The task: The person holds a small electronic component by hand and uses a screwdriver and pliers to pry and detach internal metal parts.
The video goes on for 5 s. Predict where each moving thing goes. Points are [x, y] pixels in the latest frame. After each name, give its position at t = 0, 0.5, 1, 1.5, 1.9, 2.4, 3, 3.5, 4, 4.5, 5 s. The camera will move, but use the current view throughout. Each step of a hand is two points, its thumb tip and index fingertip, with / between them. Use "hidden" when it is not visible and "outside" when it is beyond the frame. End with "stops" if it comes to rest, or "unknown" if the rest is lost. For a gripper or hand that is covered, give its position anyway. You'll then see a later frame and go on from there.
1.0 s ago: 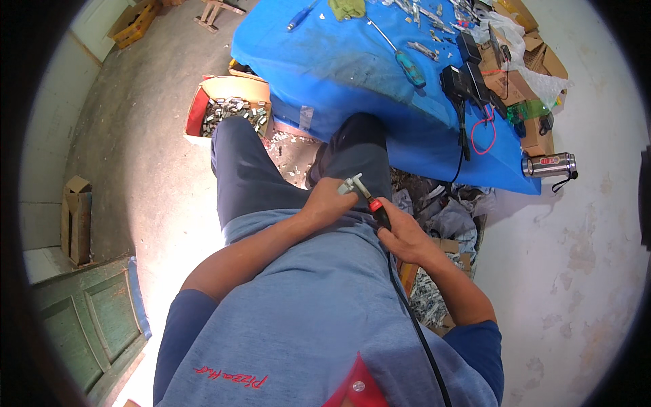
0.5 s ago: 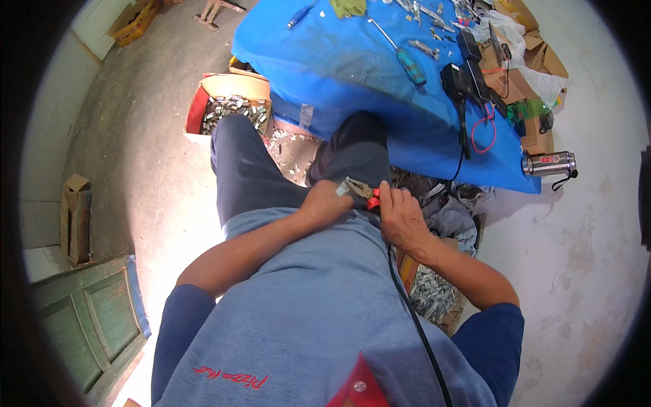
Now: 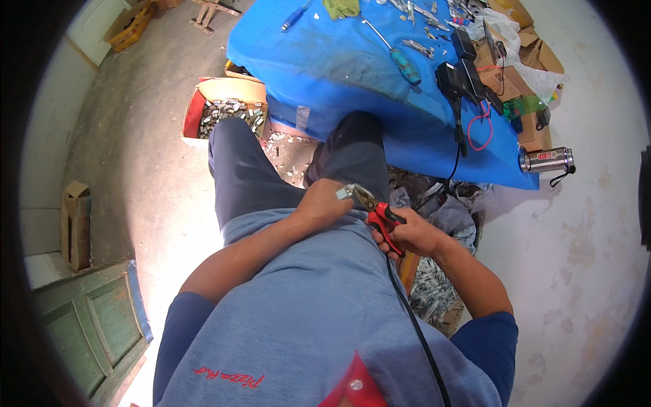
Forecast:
red and black handled pliers: [377, 213] [368, 200] [376, 205] [374, 207] [374, 207] [371, 195] [378, 214] [377, 207] [373, 205] [373, 207] [369, 193]
right hand: [389, 234]/[370, 223] [377, 221]/[374, 196] [387, 228]/[375, 204] [386, 230]/[377, 199] [382, 232]/[376, 219] [379, 213]/[382, 187] [384, 238]/[371, 230] [384, 230]/[378, 204] [378, 230]/[377, 202] [374, 227]/[377, 214] [373, 214]/[377, 194]

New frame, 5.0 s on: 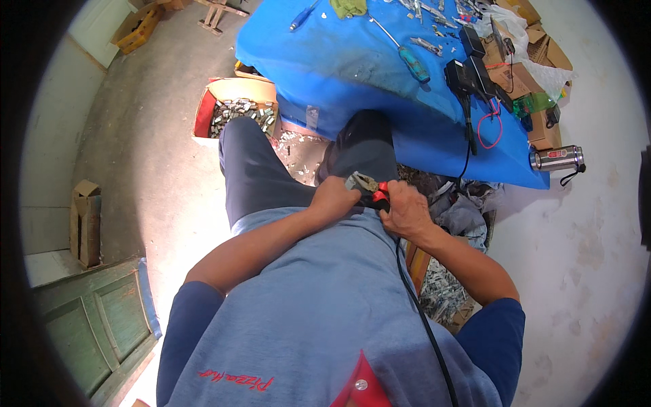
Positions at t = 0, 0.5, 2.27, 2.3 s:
red and black handled pliers: [380, 191] [390, 196] [398, 212] [398, 213]
left hand: [356, 194]/[348, 194] [363, 195]/[356, 197] [368, 193]/[363, 201] [368, 193]/[362, 201]
right hand: [384, 212]/[388, 192] [391, 214]/[396, 195] [409, 231]/[393, 220] [410, 231]/[393, 220]

